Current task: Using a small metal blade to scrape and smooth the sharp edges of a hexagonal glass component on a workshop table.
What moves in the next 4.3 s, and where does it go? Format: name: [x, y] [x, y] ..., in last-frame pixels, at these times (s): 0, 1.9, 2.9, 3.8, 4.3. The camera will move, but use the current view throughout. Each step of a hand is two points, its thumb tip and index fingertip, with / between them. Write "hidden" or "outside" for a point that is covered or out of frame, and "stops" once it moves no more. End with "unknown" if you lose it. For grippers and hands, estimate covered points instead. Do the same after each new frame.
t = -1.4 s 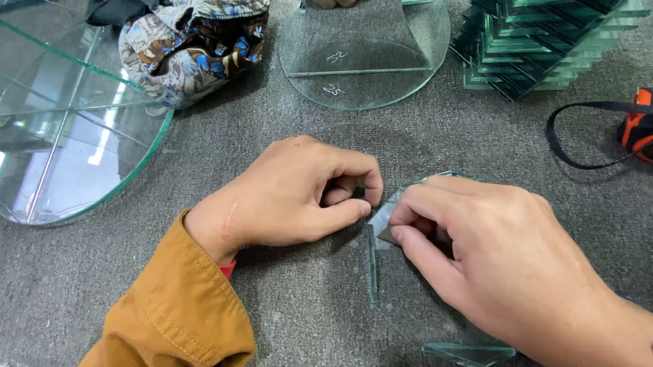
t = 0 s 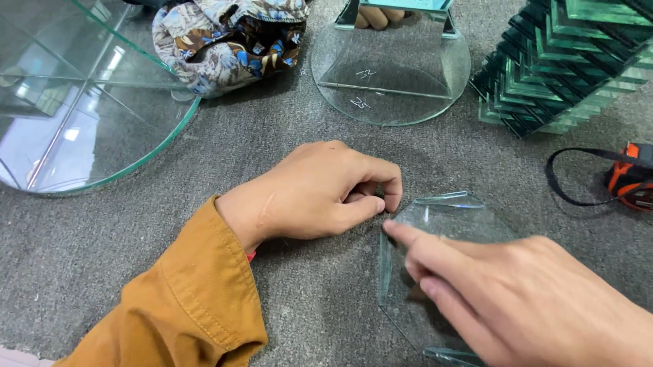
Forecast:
clear polygonal glass component: [444, 273] [444, 273] outside outside outside
small metal blade: [417, 292] [626, 361] outside outside outside
right hand: [432, 289]/[391, 231] outside/[608, 355] outside outside outside

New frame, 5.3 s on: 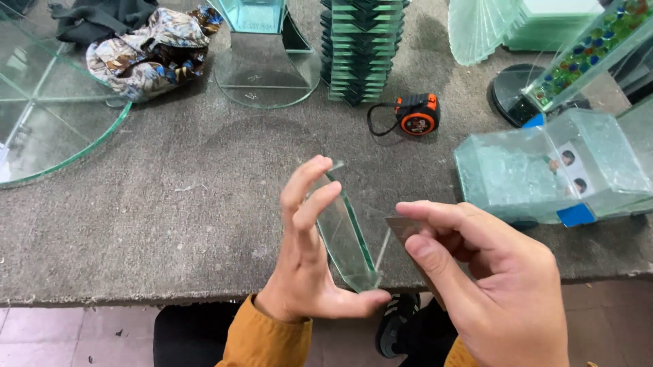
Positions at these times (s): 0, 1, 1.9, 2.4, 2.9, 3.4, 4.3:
small metal blade: [408, 233] [379, 222] [381, 239] [387, 251] [391, 276] [422, 260] [381, 223]
left hand: [391, 297]/[335, 190] [389, 309]/[345, 197] [391, 309]/[347, 195] [395, 309]/[352, 197] [393, 302]/[347, 194] [395, 304]/[350, 192] [394, 310]/[348, 196]
right hand: [413, 237]/[398, 213] [387, 222]/[383, 210] [384, 240]/[381, 230] [390, 254]/[386, 248] [395, 272]/[393, 271] [429, 260]/[437, 229] [392, 228]/[389, 215]

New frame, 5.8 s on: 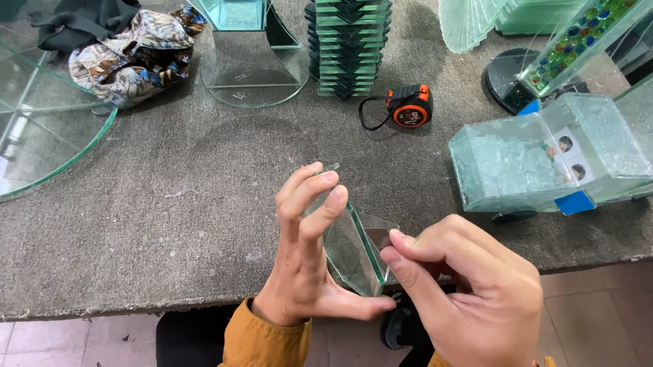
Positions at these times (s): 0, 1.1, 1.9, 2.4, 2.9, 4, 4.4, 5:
small metal blade: [382, 241] [396, 284] [376, 241] [371, 244] [377, 257] [408, 303] [399, 281] [401, 287]
left hand: [395, 308]/[342, 197] [393, 306]/[337, 195] [402, 309]/[342, 210] [404, 301]/[338, 212] [402, 302]/[339, 210] stops
right hand: [384, 245]/[393, 254] [401, 292]/[407, 296] [382, 236]/[383, 239] [377, 241]/[373, 245] [386, 256]/[380, 259] [426, 302]/[413, 294] [405, 282]/[404, 277] [407, 290]/[405, 282]

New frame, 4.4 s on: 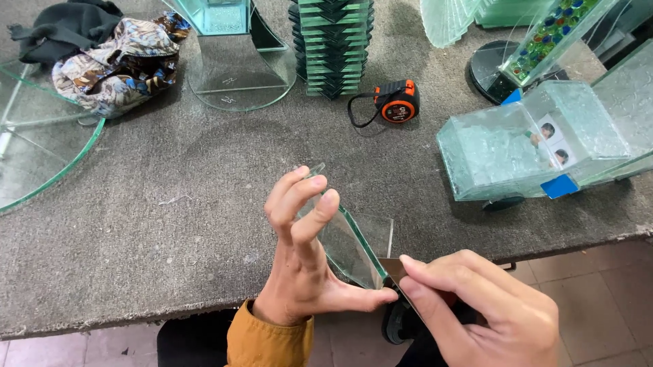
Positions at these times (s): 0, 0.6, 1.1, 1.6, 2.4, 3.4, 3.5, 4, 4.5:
small metal blade: [396, 271] [398, 278] [400, 277] [394, 270] [377, 231] [381, 236] [387, 248] [385, 240] [382, 241]
left hand: [398, 297]/[331, 201] [399, 297]/[332, 201] [399, 295]/[334, 200] [397, 295]/[332, 198] [401, 305]/[345, 210] [402, 310]/[348, 214] [402, 310]/[347, 212] [403, 307]/[350, 213] [404, 303]/[350, 216]
right hand: [402, 272]/[401, 267] [404, 280]/[401, 272] [411, 280]/[407, 272] [401, 275]/[399, 270] [391, 235]/[384, 231] [392, 241]/[387, 239] [399, 251]/[394, 252] [397, 242]/[394, 241] [396, 243]/[390, 242]

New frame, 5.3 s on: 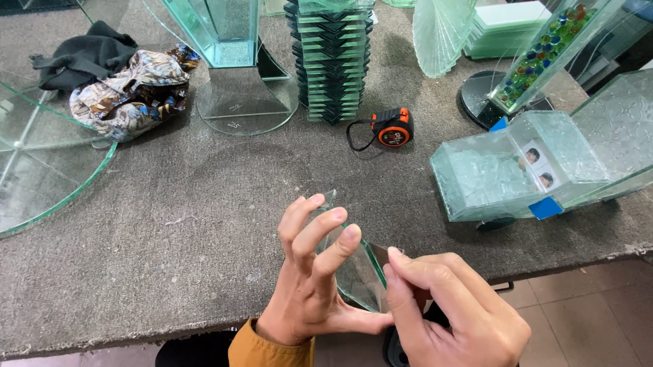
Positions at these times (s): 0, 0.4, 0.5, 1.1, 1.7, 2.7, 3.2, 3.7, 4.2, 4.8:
small metal blade: [381, 256] [394, 252] [384, 255] [385, 255] [392, 260] [384, 262] [384, 268] [389, 270] stops
left hand: [403, 312]/[355, 237] [398, 323]/[354, 236] [397, 324]/[352, 235] [397, 326]/[355, 236] [400, 323]/[355, 236] stops
right hand: [394, 255]/[388, 261] [403, 255]/[396, 251] [400, 257]/[391, 253] [398, 257]/[390, 252] [408, 260]/[400, 257] [397, 262]/[390, 263] [397, 267]/[391, 269] [401, 268]/[396, 271] stops

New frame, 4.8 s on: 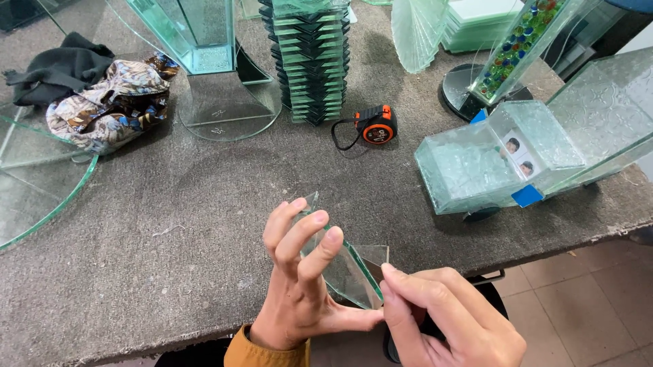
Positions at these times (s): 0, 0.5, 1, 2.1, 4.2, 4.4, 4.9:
clear polygonal glass component: [344, 258] [344, 257] [344, 257] [346, 256] hidden hidden [300, 197]
right hand: [386, 268]/[381, 272] [389, 268]/[382, 270] [392, 267]/[384, 269] [402, 269]/[392, 267] unknown

